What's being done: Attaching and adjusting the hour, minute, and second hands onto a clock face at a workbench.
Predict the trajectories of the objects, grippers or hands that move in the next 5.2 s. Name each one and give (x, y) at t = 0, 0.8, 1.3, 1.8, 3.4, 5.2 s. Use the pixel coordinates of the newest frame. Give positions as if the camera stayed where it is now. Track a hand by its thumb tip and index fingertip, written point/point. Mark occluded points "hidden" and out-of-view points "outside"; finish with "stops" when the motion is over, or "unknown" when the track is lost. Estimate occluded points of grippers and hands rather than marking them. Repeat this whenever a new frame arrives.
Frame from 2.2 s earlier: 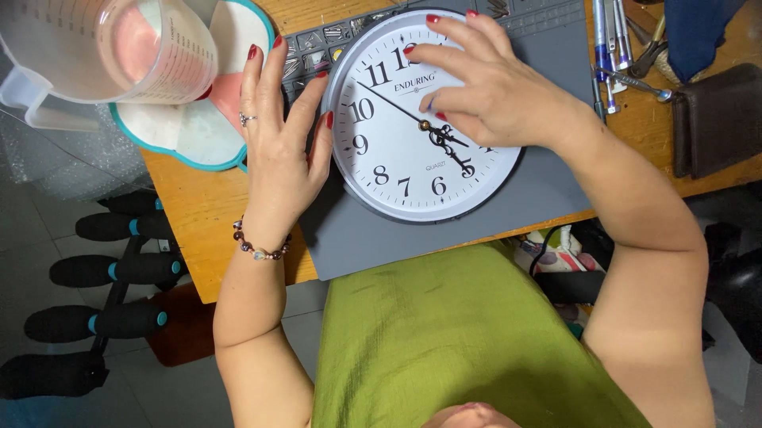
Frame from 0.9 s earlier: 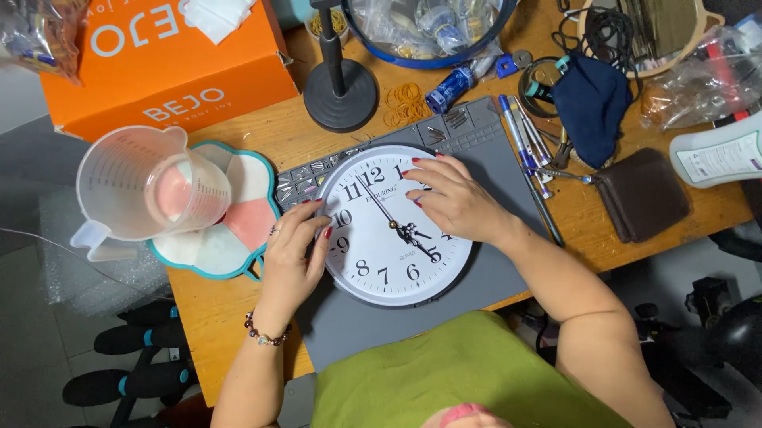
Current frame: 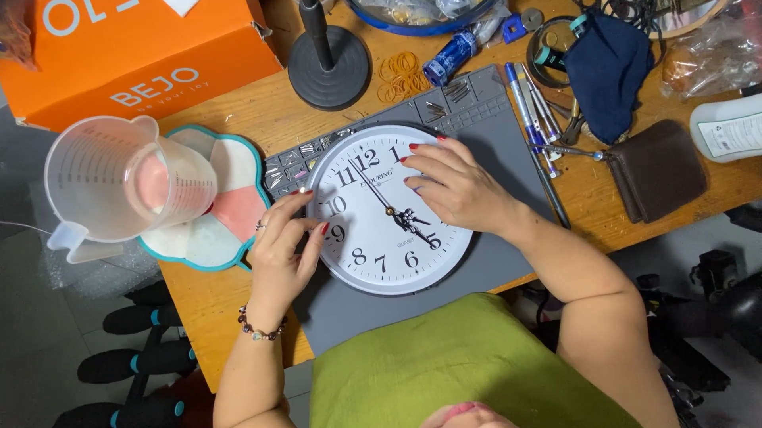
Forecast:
ornate black minute hand: (414, 232) (414, 232) (414, 232) (414, 232) (404, 244) (404, 243)
left hand: (323, 222)/(317, 226) (321, 265)/(327, 258) (284, 279)/(310, 271) (291, 264)/(319, 257) (286, 245)/(318, 237) (231, 249)/(242, 233)
right hand: (419, 186)/(410, 184) (438, 146)/(436, 128) (583, 99)/(585, 66) (572, 98)/(565, 107) (403, 199)/(379, 216) outside

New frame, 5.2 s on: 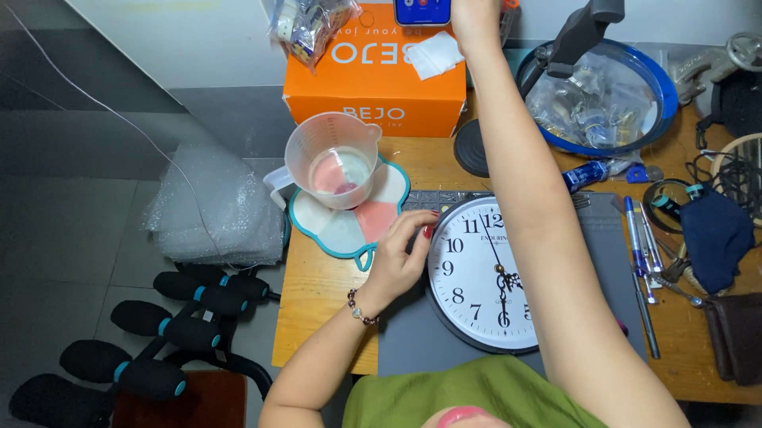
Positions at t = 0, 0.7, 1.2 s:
smartphone: (423, 11) (431, 219) (430, 211)
left hand: (422, 228)/(437, 220) (378, 235)/(456, 235) (389, 234)/(456, 236)
right hand: outside (465, 216)/(459, 234) (472, 232)/(472, 192)

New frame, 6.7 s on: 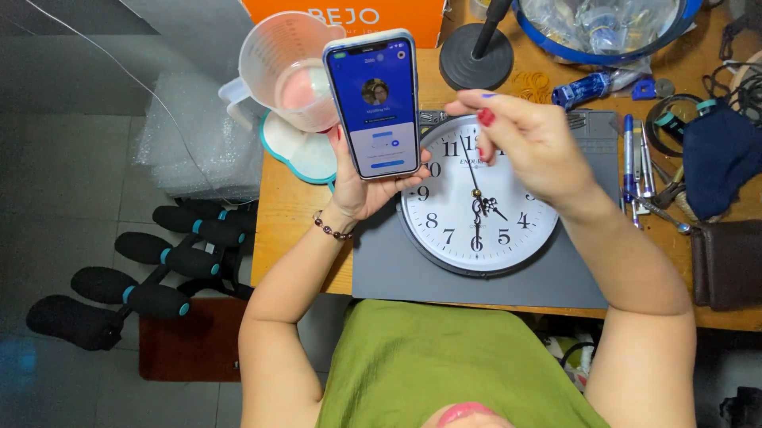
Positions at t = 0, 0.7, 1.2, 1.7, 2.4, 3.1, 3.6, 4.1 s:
smartphone: (376, 107) outside outside outside (374, 119) (360, 108) (365, 107) (352, 100)
left hand: (333, 130)/(415, 134) (346, 124)/(403, 118) (357, 128)/(408, 132) (347, 119)/(393, 124) (315, 146)/(396, 142) (312, 131)/(396, 134) (318, 134)/(389, 140) (318, 146)/(380, 118)
right hand: (489, 117)/(465, 95) outside outside outside (420, 113)/(402, 127) (407, 194)/(394, 168) (419, 188)/(405, 155) outside

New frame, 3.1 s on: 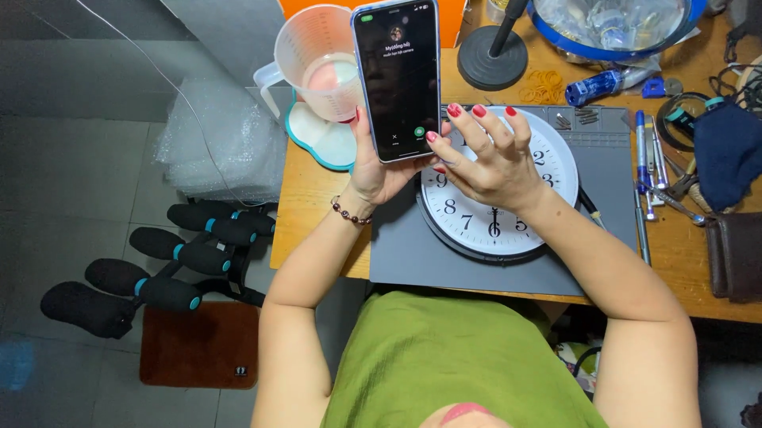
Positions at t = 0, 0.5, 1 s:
left hand: (352, 102)/(432, 106) (357, 107)/(423, 114) (359, 115)/(413, 96)
right hand: (439, 164)/(429, 137) (452, 157)/(441, 123) outside

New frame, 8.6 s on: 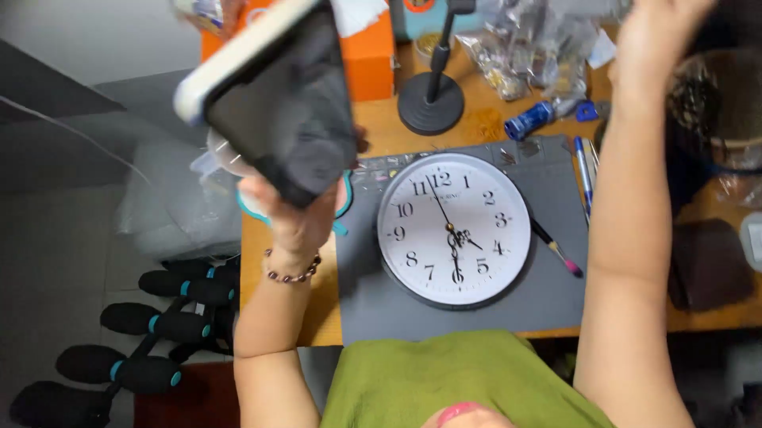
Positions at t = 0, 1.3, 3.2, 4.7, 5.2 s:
smartphone: (280, 105) outside hidden hidden hidden
blue-rimmed clear clock cover: (719, 97) (615, 118) hidden hidden hidden
left hand: (247, 182)/(311, 129) (341, 150)/(375, 149) (366, 152)/(379, 146) (377, 186)/(381, 168) (378, 188)/(382, 181)

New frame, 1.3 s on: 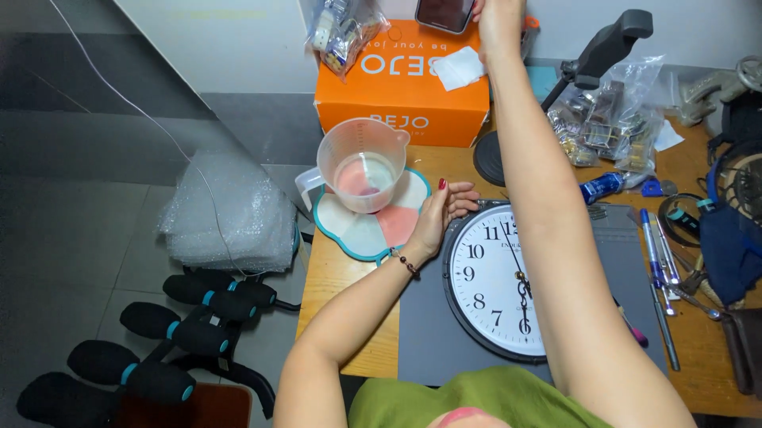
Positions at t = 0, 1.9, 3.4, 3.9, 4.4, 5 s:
round white wall clock: (517, 279) (517, 279) (507, 266) (507, 273) (511, 267) (512, 268)
thin black second hand: (512, 251) (512, 251) (512, 251) (512, 251) (512, 251) (536, 270)
left hand: (445, 182)/(472, 187) (466, 187)/(477, 184) (469, 221)/(475, 205) (474, 222)/(478, 216) (478, 237)/(495, 233) (477, 239)/(498, 238)

